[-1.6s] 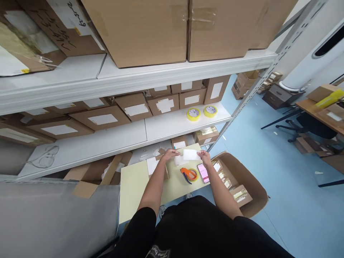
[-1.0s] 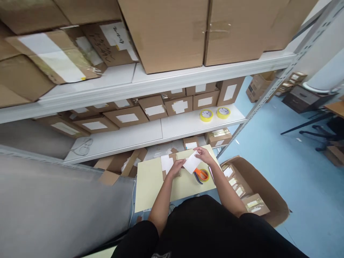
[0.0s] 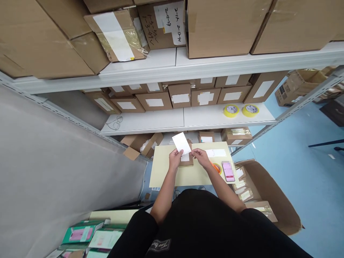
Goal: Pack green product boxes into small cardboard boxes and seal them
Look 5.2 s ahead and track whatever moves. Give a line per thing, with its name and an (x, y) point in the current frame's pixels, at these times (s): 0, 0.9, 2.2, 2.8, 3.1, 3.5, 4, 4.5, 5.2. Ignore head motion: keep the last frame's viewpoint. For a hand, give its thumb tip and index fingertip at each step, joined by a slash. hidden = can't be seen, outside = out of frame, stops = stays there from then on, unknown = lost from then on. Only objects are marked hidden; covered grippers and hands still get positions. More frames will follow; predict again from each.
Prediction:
white adhesive label: (182, 143) (191, 153) (204, 150) (176, 142) (158, 145) (121, 160) (128, 155) (176, 152) (188, 156)
label backing paper: hidden hidden hidden (199, 147) (173, 147) (143, 149) hidden hidden hidden
left hand: (183, 149)/(183, 148) (195, 153)/(195, 151) (201, 153)/(200, 154) (171, 145)/(171, 149) (155, 149)/(156, 150) (118, 165)/(122, 165) (131, 162)/(133, 162) (173, 158)/(172, 157) (184, 161)/(184, 161)
right hand: (191, 152)/(191, 153) (195, 152)/(194, 154) (205, 154)/(206, 156) (206, 149)/(207, 152) (179, 148)/(182, 147) (145, 146)/(149, 146) (141, 151)/(143, 155) (176, 156)/(179, 158) (191, 160)/(193, 157)

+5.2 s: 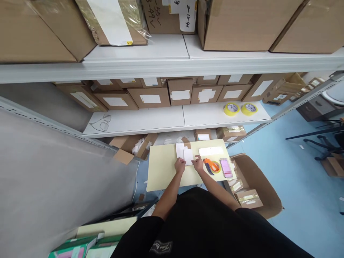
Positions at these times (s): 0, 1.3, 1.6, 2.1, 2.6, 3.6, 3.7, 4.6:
small sealed cardboard box: (184, 153) (182, 152) (183, 152) (176, 153) (174, 151) (249, 170) (253, 174) (250, 199)
left hand: (185, 162)/(184, 162) (190, 162)/(188, 154) (190, 163)/(187, 153) (172, 161)/(166, 156) (170, 161)/(165, 152) unknown
right hand: (192, 160)/(194, 157) (193, 167)/(191, 157) (192, 164)/(191, 158) (180, 165)/(180, 159) (176, 162)/(177, 161) (273, 189)/(274, 186) (281, 193)/(281, 191) (332, 230)/(333, 227)

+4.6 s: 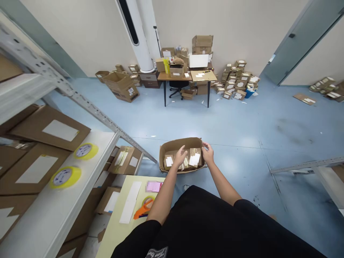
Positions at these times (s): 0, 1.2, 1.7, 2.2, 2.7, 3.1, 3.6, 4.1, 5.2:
orange tape dispenser: (144, 209) (144, 209) (150, 208) (151, 208) (126, 233) outside outside outside outside
left hand: (186, 151)/(184, 145) outside outside/(132, 256) outside/(140, 252) outside outside outside outside outside
right hand: (202, 147)/(202, 143) (113, 246)/(101, 240) (151, 215)/(150, 211) (150, 216)/(150, 211) (131, 237)/(131, 229) outside outside outside outside

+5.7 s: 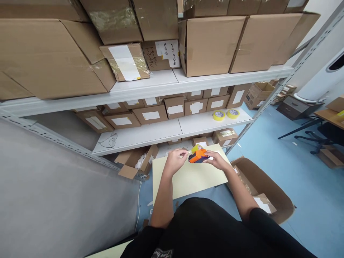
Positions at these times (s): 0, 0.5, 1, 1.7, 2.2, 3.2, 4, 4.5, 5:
orange tape dispenser: (198, 155) (198, 154) (203, 144) (198, 125) (201, 123) stops
left hand: (186, 154)/(189, 156) (178, 151)/(181, 152) (172, 152)/(168, 142) (189, 142)/(186, 135) (194, 139)/(191, 134) (126, 245)/(115, 239) outside outside outside
right hand: (203, 162)/(201, 158) (201, 161)/(199, 156) (202, 150)/(203, 145) (203, 126)/(201, 123) (208, 124)/(206, 117) (144, 207)/(138, 202) outside outside outside

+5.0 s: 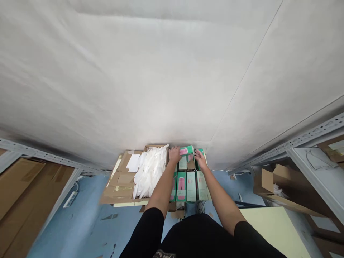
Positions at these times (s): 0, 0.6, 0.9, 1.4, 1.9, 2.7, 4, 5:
green product box: (200, 156) (192, 155) (210, 160) (285, 229) outside outside outside outside
green product box: (185, 150) (198, 153) (198, 153) (198, 153) (198, 153) hidden hidden hidden
left hand: (180, 156)/(181, 149) (188, 161)/(187, 153) (207, 170)/(205, 157) (289, 244)/(287, 225) outside unknown
right hand: (194, 156)/(195, 150) (190, 160)/(198, 151) (212, 168)/(216, 160) outside/(312, 246) outside outside outside outside

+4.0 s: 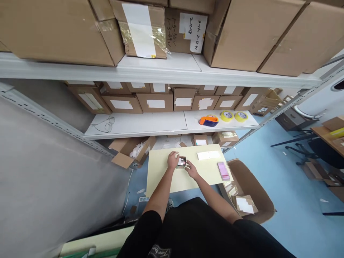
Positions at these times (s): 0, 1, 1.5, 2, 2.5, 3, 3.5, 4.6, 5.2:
green product box: (181, 162) (180, 161) (180, 163) (181, 165) (185, 170) stops
pink tumbler: hidden (180, 160) (180, 159) (189, 151) (192, 158) (192, 153) (192, 151) (190, 150) (188, 151)
left hand: (179, 157)/(179, 153) (181, 167)/(180, 157) (181, 168)/(180, 158) (183, 169)/(178, 153) (196, 156)/(188, 145) (198, 152)/(190, 141) (197, 147)/(189, 137) (195, 146)/(186, 135) (192, 147)/(180, 133)
right hand: (185, 169)/(184, 161) (179, 165)/(179, 158) (178, 162)/(182, 157) (190, 147)/(195, 144) (195, 147)/(197, 146) (193, 165)/(195, 142) (194, 164)/(196, 141) (191, 163)/(196, 139) (189, 162)/(195, 139)

